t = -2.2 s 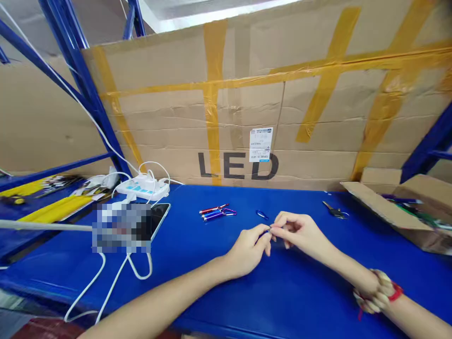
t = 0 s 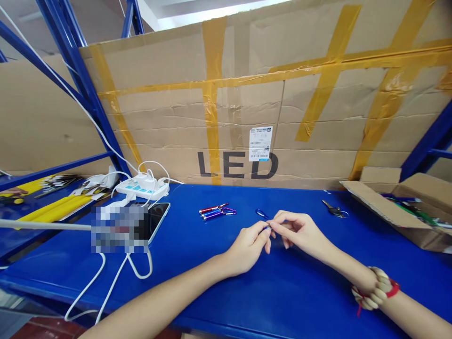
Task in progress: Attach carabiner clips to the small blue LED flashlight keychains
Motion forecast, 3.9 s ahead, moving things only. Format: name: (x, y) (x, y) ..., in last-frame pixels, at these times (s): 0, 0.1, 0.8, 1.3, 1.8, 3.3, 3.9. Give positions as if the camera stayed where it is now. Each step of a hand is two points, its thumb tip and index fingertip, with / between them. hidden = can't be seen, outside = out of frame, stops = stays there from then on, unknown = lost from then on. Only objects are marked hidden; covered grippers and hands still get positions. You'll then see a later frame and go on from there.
right hand: (270, 228)/(270, 231) (271, 228)/(270, 231) (271, 226)/(270, 229) (271, 226)/(269, 228) (272, 226)/(270, 227) (278, 236)/(281, 240) (278, 231)/(274, 229)

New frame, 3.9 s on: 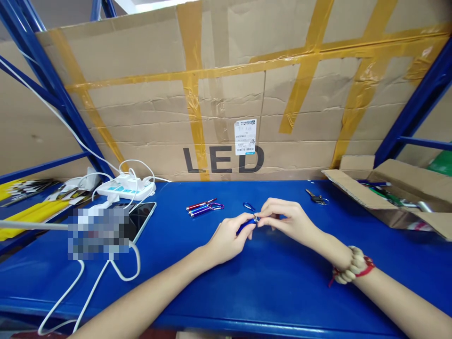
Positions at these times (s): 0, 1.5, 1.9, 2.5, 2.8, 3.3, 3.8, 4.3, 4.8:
blue mini LED flashlight: (246, 223) (251, 224) (240, 213) (243, 214) (243, 216) (247, 220) (249, 227) stops
small silver end cap with ring: (256, 218) hidden (248, 209) (250, 211) (250, 214) (252, 219) (255, 226) (254, 226) hidden
left hand: (253, 225)/(257, 229) (252, 226)/(260, 222) (245, 215)/(249, 209) (246, 217)/(250, 212) (246, 218)/(251, 213) (247, 222)/(255, 218) (250, 229)/(257, 228) stops
right hand: (260, 222)/(257, 220) (253, 224)/(261, 236) (257, 216)/(254, 209) (258, 216)/(252, 210) (257, 218)/(250, 210) (257, 221)/(253, 216) (255, 226)/(257, 226) stops

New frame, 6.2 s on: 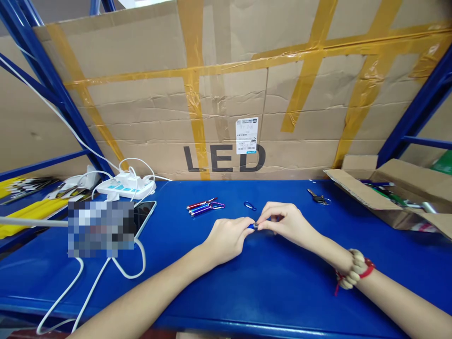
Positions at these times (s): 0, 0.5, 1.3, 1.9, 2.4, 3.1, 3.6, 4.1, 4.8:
blue mini LED flashlight: (250, 226) (252, 227) (250, 224) (251, 227) (251, 230) (250, 225) (249, 222) (247, 221) (240, 218)
small silver end cap with ring: (256, 225) hidden hidden (256, 226) (255, 229) (254, 223) (253, 221) (252, 219) (250, 217)
left hand: (251, 228)/(253, 229) (252, 229)/(257, 228) (251, 226)/(256, 222) (253, 229)/(257, 231) (252, 231)/(256, 233) (251, 226)/(256, 223) (250, 223)/(256, 221) (249, 222)/(257, 221) (247, 219)/(251, 216)
right hand: (255, 225)/(257, 226) (257, 231)/(260, 231) (254, 226)/(257, 227) (255, 227)/(257, 228) (254, 231)/(257, 232) (252, 226)/(259, 234) (251, 225)/(255, 230) (250, 224)/(253, 227) (252, 219)/(254, 214)

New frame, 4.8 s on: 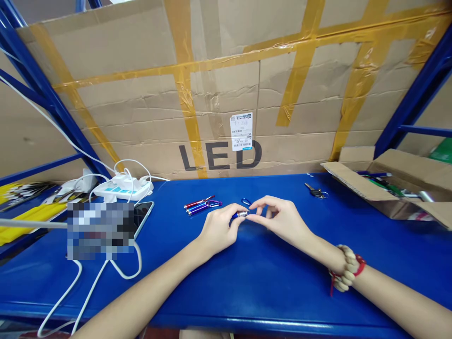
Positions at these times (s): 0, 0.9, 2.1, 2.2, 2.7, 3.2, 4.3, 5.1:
blue mini LED flashlight: (236, 216) (239, 218) (240, 219) (240, 218) (238, 217) (239, 217) (246, 220) (246, 219)
small silver end cap with ring: (246, 214) (249, 216) (249, 216) (250, 215) (265, 208) (277, 203) stops
left hand: (242, 216)/(247, 213) (245, 220)/(250, 217) (246, 220)/(251, 217) (246, 219)/(250, 216) (244, 216)/(248, 215) (248, 216)/(250, 214) (253, 221)/(255, 218) (253, 220)/(255, 217)
right hand: (247, 216)/(250, 210) (252, 215)/(251, 215) (251, 214)/(253, 216) (252, 212)/(253, 215) (273, 193)/(276, 195) (284, 185)/(286, 184) unknown

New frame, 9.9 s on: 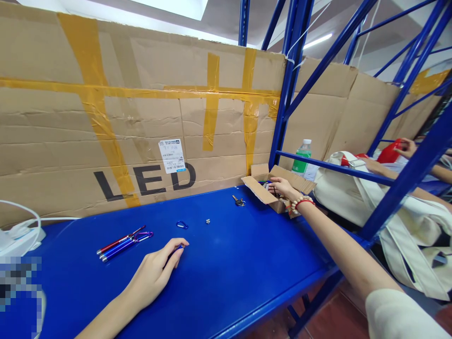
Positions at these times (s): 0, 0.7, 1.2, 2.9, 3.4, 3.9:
blue mini LED flashlight: (176, 249) (177, 249) (177, 248) (177, 248) (176, 248) (157, 237)
small silver keychain part: hidden hidden hidden (266, 185) (264, 186) (250, 167)
left hand: (180, 249)/(187, 245) (179, 250)/(186, 245) (179, 250)/(186, 245) (180, 248)/(188, 244) (180, 247)/(188, 245) (163, 232)/(166, 236)
right hand: (269, 184)/(267, 179) (274, 186)/(270, 183) (270, 195)/(270, 193) (274, 195)/(275, 197) (268, 194)/(269, 197) (251, 169)/(250, 162)

